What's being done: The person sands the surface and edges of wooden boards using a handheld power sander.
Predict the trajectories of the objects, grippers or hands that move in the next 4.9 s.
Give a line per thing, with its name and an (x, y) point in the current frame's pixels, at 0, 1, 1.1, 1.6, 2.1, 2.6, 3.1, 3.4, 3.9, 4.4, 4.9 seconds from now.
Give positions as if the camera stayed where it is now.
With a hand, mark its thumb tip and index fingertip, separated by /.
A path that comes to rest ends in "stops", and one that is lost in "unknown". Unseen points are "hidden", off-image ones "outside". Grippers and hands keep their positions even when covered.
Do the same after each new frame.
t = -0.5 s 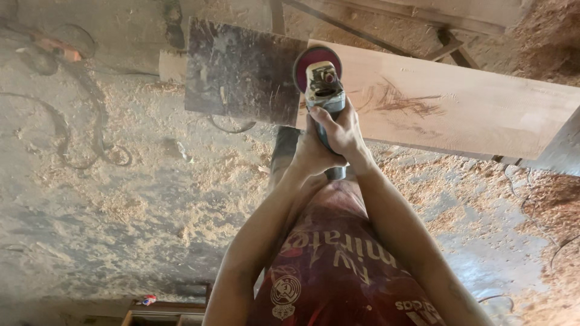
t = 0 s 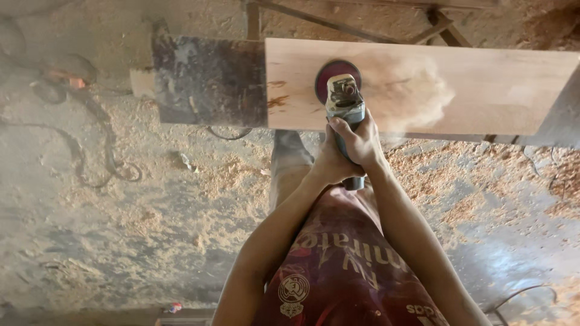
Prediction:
handheld power sander with red disc: (345, 108) (367, 105) (349, 100) (319, 96) (326, 113) (317, 112) (339, 117) (323, 128) (400, 130) (330, 132) (429, 138)
left hand: (366, 170)/(339, 123) (374, 168)/(352, 115) (361, 165)/(339, 113) (337, 161)/(313, 111) (347, 176)/(322, 125) (348, 175)/(326, 128) (357, 176)/(335, 133) (353, 180)/(331, 142) (385, 187)/(373, 142) (364, 180)/(349, 147) (429, 192)/(412, 149)
right hand: (335, 122)/(344, 109) (360, 116)/(362, 105) (341, 113)/(344, 100) (309, 109)/(312, 100) (317, 128)/(320, 117) (314, 130)/(324, 114) (333, 134)/(333, 120) (317, 146)/(332, 124) (393, 141)/(389, 132) (332, 147)/(343, 129) (425, 147)/(422, 136)

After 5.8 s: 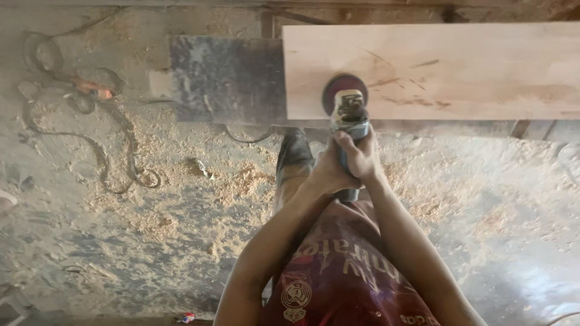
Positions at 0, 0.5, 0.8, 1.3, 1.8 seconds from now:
handheld power sander with red disc: (350, 122) (334, 126) (365, 128) (296, 94) (390, 118)
left hand: (363, 181)/(344, 132) (352, 185)/(331, 138) (354, 189)/(340, 137) (327, 159)/(306, 107) (389, 181)/(369, 130)
right hand: (340, 135)/(346, 119) (322, 139)/(331, 124) (352, 135)/(352, 127) (286, 109)/(299, 93) (380, 125)/(380, 117)

